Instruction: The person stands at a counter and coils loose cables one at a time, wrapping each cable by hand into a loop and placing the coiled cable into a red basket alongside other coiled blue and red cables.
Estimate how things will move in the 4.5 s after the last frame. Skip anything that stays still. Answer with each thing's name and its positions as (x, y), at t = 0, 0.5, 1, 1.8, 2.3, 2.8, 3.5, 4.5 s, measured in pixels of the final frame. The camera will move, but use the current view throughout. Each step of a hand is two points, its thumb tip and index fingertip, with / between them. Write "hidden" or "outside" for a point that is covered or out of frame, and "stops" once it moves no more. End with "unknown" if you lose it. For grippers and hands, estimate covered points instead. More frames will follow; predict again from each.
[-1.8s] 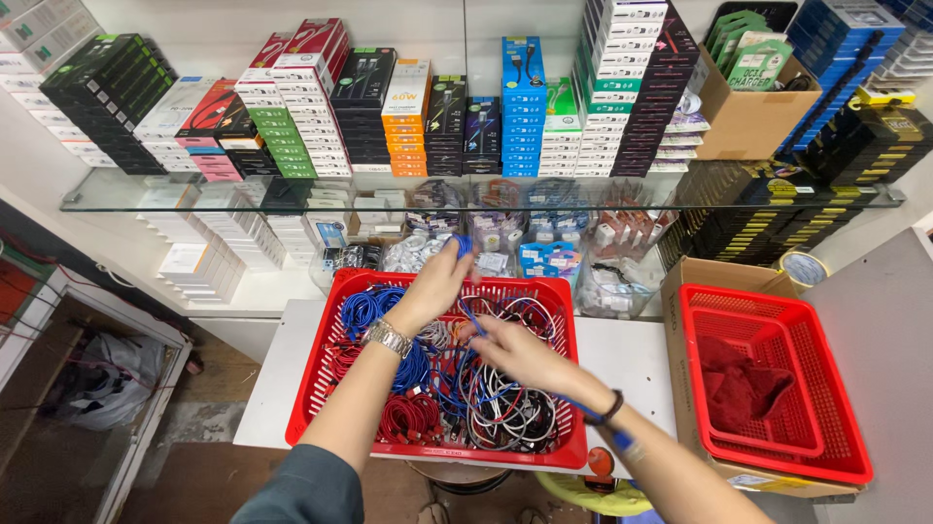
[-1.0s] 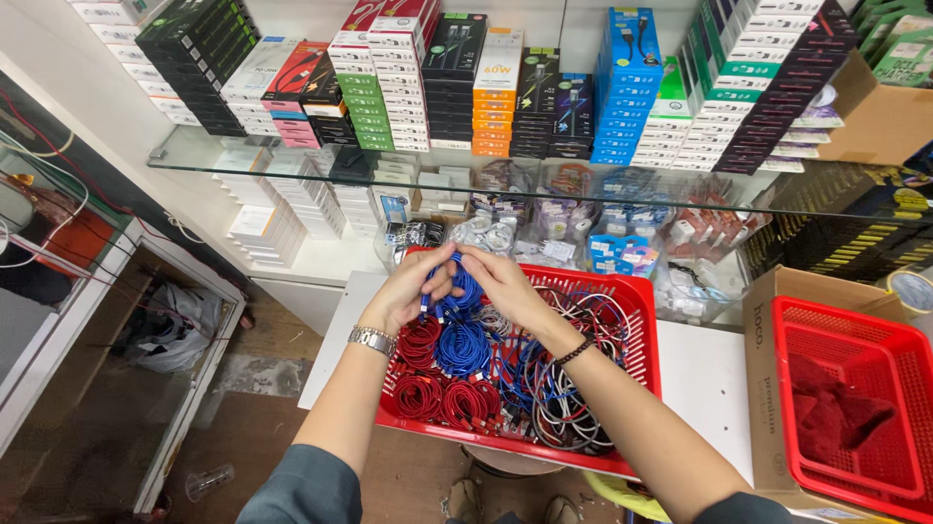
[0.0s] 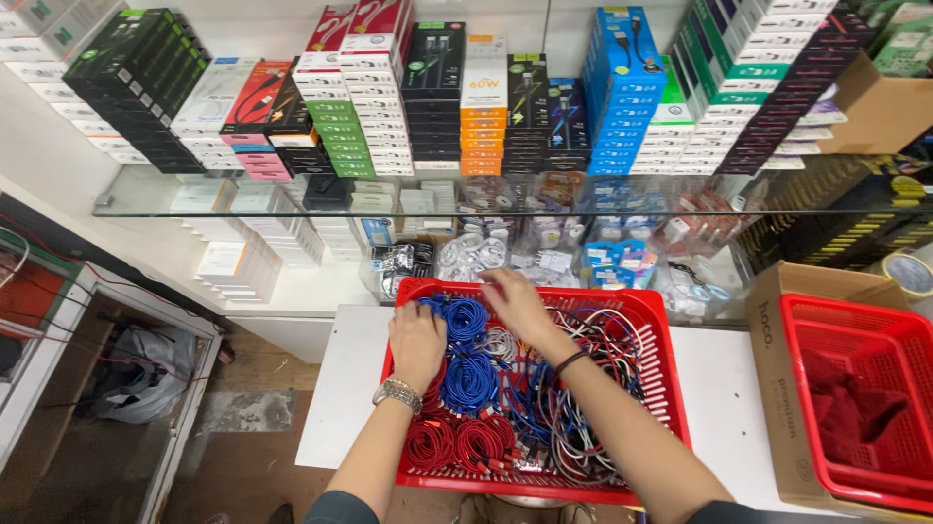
blue braided cable: (531, 400) (552, 398) (748, 311) (632, 356) (773, 193) (582, 222) (788, 256) (774, 325)
left hand: (439, 316)/(429, 312) (522, 335)/(522, 331) (538, 348)/(531, 346) (565, 284)/(568, 284) (560, 292)/(564, 282) (530, 216)/(553, 236) (555, 301)/(552, 310) (551, 293)/(544, 305)
right hand: (485, 289)/(484, 277) (543, 363)/(552, 361) (709, 205)/(705, 212) (576, 299)/(574, 307) (780, 173)/(761, 203) (568, 298)/(560, 311) (802, 161)/(760, 180) (741, 300)/(764, 272)

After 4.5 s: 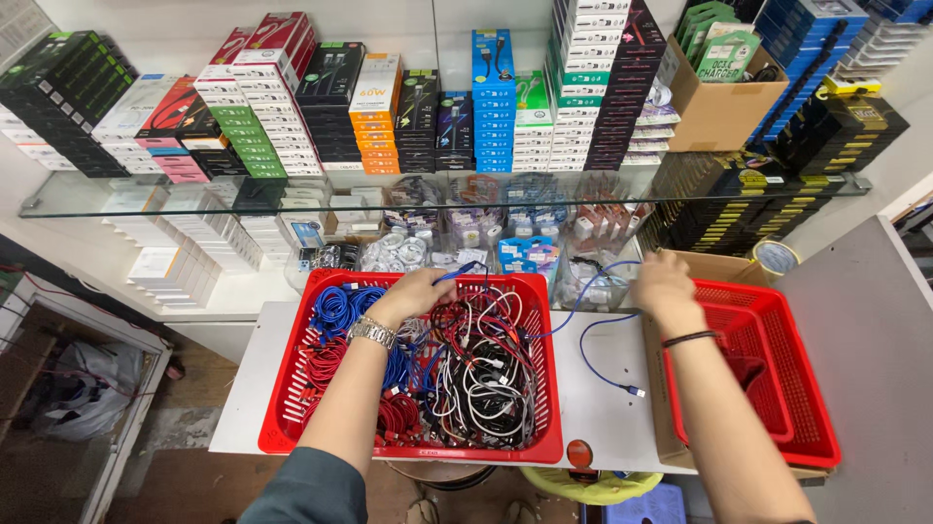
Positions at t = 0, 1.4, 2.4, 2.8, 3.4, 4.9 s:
blue braided cable: (598, 284) (586, 284) (437, 316) (338, 270) (314, 267) (327, 296)
left hand: (454, 283)/(452, 295) (480, 269)/(480, 285) (449, 293)/(444, 326) (348, 235)/(364, 238) (293, 245)/(312, 254) (327, 312)/(313, 290)
right hand: (627, 283)/(647, 258) (518, 271)/(514, 274) (483, 291)/(475, 291) (418, 333)/(405, 326) (362, 275)/(349, 277) (352, 295)/(362, 289)

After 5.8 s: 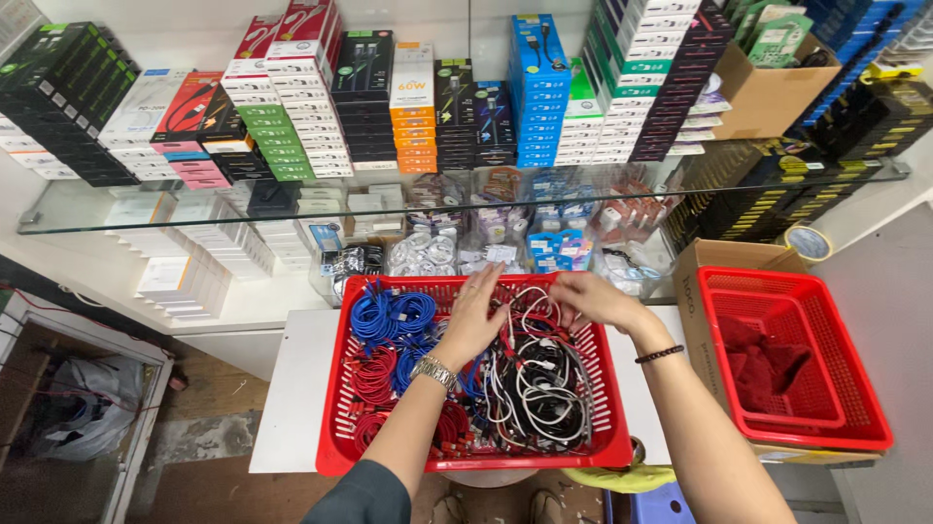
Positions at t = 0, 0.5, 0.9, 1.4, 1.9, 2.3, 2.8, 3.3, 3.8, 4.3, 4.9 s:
red braided cable: (551, 309) (697, 212) (667, 320) (613, 343) (658, 218) (631, 270) (585, 249) (539, 277) (524, 316) (531, 296) (522, 317)
left hand: (507, 301)/(500, 264) (564, 313)/(557, 275) (512, 348)/(504, 325) (504, 346)/(508, 338) (567, 299)/(545, 258) (580, 265)/(587, 279) (526, 301)/(543, 311) (503, 274)/(514, 300) (507, 303)/(507, 324) (471, 318)/(456, 344) (503, 292)/(483, 324)
right hand: (555, 288)/(555, 301) (712, 165)/(697, 178) (696, 264)/(704, 267) (529, 308)/(524, 307) (695, 195)/(682, 194) (641, 264)/(637, 232) (607, 218)/(601, 217) (552, 253)/(547, 252) (532, 302)/(523, 304) (611, 224)/(597, 234) (566, 276)/(557, 280)

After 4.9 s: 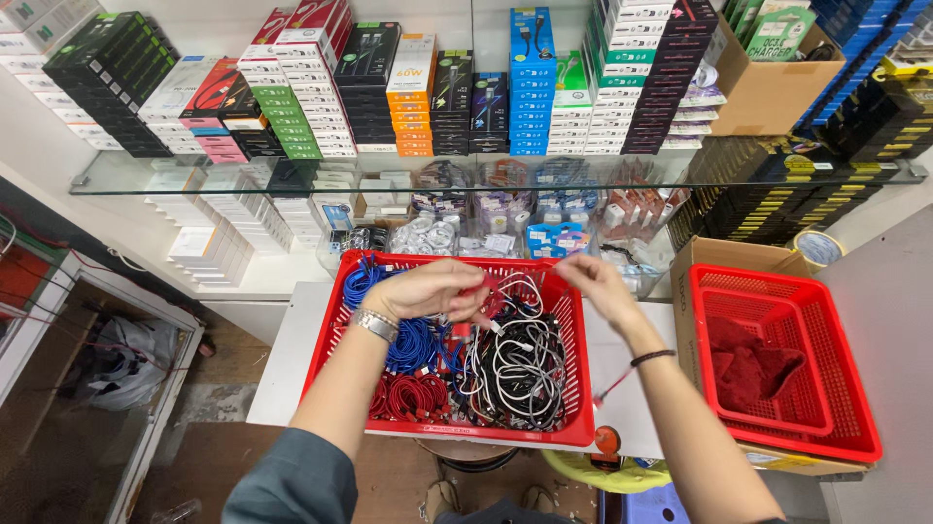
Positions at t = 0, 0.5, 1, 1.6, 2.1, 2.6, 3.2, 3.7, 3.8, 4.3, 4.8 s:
red braided cable: (488, 291) (485, 239) (447, 237) (376, 320) (351, 380) (343, 386) stops
blue braided cable: (452, 354) (452, 354) (452, 354) (452, 354) (452, 354) (454, 353) (605, 196) (594, 200) (555, 232) (563, 272) (551, 251)
left hand: (481, 271)/(460, 300) (464, 213)/(491, 227) (463, 230)/(470, 237) (382, 297)/(387, 316) (362, 386)/(361, 380) (437, 320)/(432, 320) (490, 287)/(490, 293) (537, 199)/(539, 209) (552, 200)/(555, 212) (549, 263)/(553, 268) (528, 210)/(541, 230)
right hand: (555, 265)/(547, 269) (525, 301)/(516, 307) (478, 329)/(468, 328) (395, 320)/(387, 318) (349, 376)/(346, 360) (446, 363)/(447, 351) (676, 133)/(649, 149) (702, 209)/(715, 187) (597, 257)/(595, 239) (575, 248)/(569, 239) (597, 286)/(585, 264)

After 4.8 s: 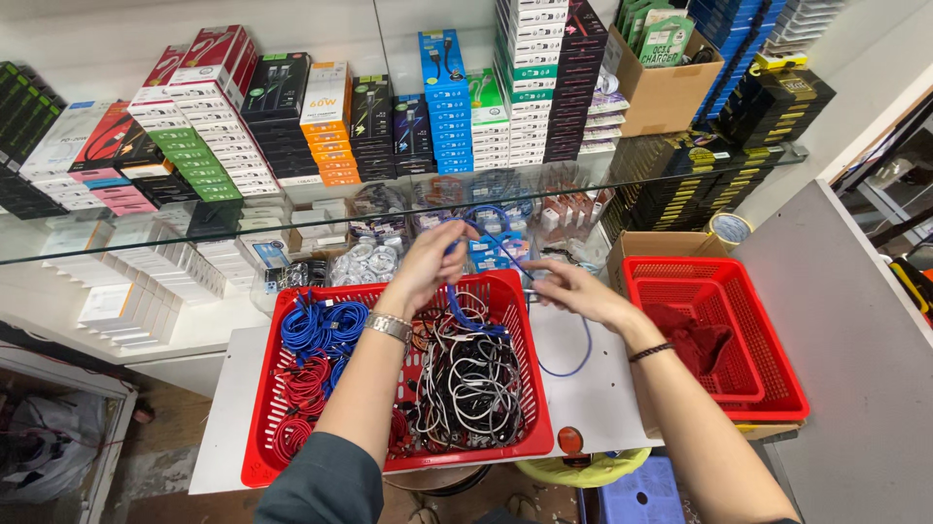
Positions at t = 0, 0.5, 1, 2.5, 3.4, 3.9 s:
blue braided cable: (488, 262) (514, 311) (475, 269) (490, 276) (352, 233) (424, 239)
left hand: (460, 226)/(475, 243) (485, 302)/(485, 318) (455, 268)/(452, 265) (441, 295)/(430, 319) (300, 201)/(324, 195) (408, 209)/(434, 219)
right hand: (537, 290)/(525, 269) (531, 246)/(523, 261) (498, 274)/(492, 265) (537, 262)/(534, 261) (510, 330)/(490, 341) (484, 314)/(477, 332)

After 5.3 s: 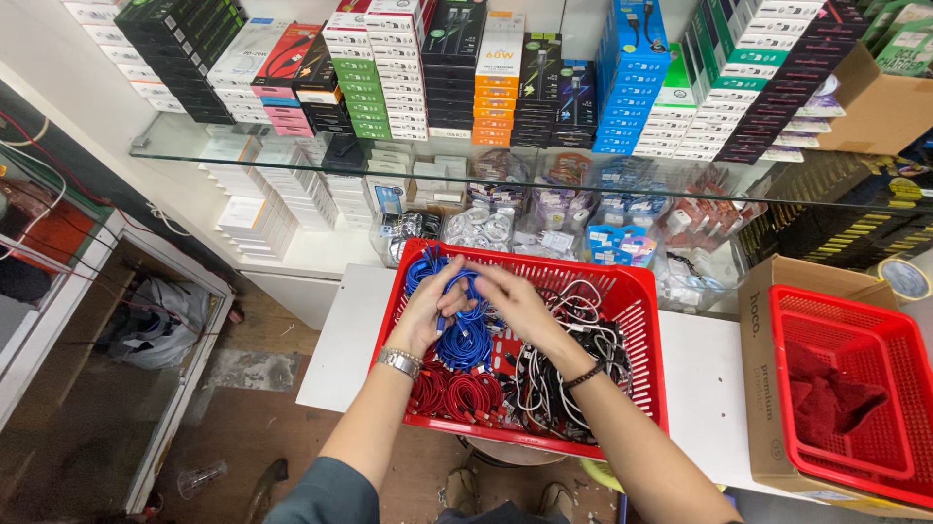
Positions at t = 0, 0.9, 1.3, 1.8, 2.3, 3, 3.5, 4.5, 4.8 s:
blue braided cable: (461, 288) (450, 329) (479, 345) (487, 344) stops
gray cable: hidden (611, 367) (595, 352) (642, 317) (592, 315) (661, 282) (764, 253) (729, 264) (676, 288)
left hand: (458, 259)/(463, 290) (460, 350)/(448, 311) (487, 325)/(466, 317) (561, 373)/(542, 321) (580, 288)/(588, 270) (633, 261)/(632, 250) (562, 267)/(559, 291) (669, 296)/(685, 324) (588, 286)/(599, 308)
right hand: (475, 289)/(466, 266) (461, 323)/(464, 303) (579, 349)/(613, 350) (640, 280)/(636, 295) (581, 342)/(588, 341) (683, 248)/(661, 259) (841, 204)/(837, 243) (763, 199)/(738, 188) (690, 277)/(698, 291)

